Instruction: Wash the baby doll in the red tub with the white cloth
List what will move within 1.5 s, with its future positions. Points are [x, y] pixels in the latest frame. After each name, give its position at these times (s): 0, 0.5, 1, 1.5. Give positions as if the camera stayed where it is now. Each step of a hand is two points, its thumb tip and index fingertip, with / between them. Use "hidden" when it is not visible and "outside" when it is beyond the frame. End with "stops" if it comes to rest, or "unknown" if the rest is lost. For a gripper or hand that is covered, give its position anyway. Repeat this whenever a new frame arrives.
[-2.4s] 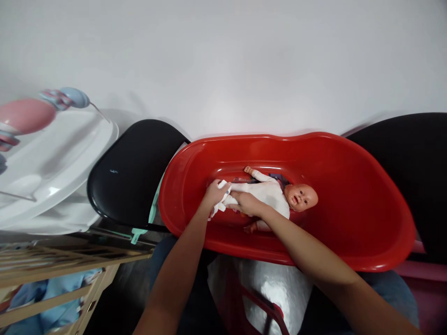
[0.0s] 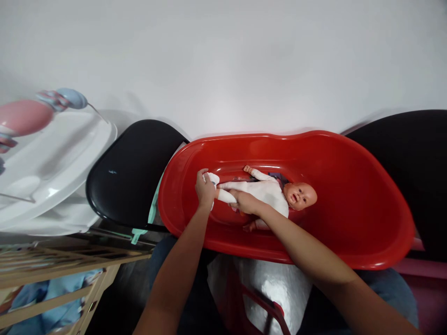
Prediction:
white washcloth: [212, 181] [209, 179] [211, 181] [226, 185]
left hand: [204, 173]/[208, 169] [202, 171]/[205, 167] [205, 171]/[207, 167] [222, 174]/[218, 168]

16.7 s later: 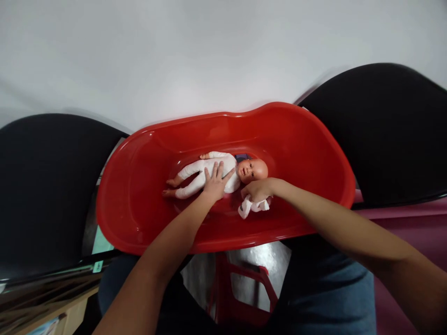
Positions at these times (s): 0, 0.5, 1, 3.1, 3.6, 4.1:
white washcloth: [251, 206] [226, 178] [275, 135] [260, 160] stops
right hand: [256, 204]/[248, 204] [222, 180]/[222, 171] [275, 124]/[271, 122] [249, 157]/[253, 162] [251, 157]/[251, 161] [252, 156]/[256, 162]

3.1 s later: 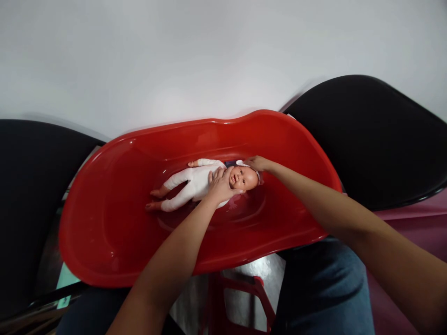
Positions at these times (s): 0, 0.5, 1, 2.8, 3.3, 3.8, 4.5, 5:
white washcloth: [250, 167] [249, 167] [252, 167] [250, 167] [261, 172] [262, 183] [261, 183] [262, 190]
right hand: [239, 164]/[243, 169] [241, 163]/[241, 167] [241, 163]/[246, 169] [270, 182]/[261, 173] [252, 170]/[256, 171] [255, 176]/[257, 177] [255, 178]/[258, 181] [253, 182]/[256, 182]

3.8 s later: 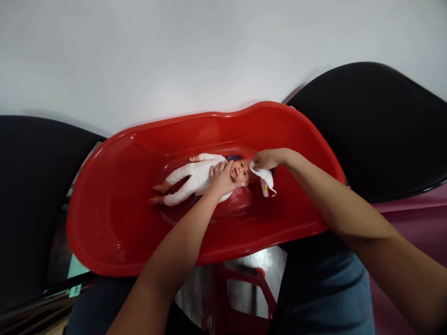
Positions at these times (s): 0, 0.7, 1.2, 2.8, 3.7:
white washcloth: [264, 177] [263, 177] [264, 184] [258, 188] [258, 161]
right hand: [257, 170]/[259, 171] [257, 171]/[260, 175] [255, 175]/[257, 176] [254, 187]/[252, 186] [254, 153]/[258, 161]

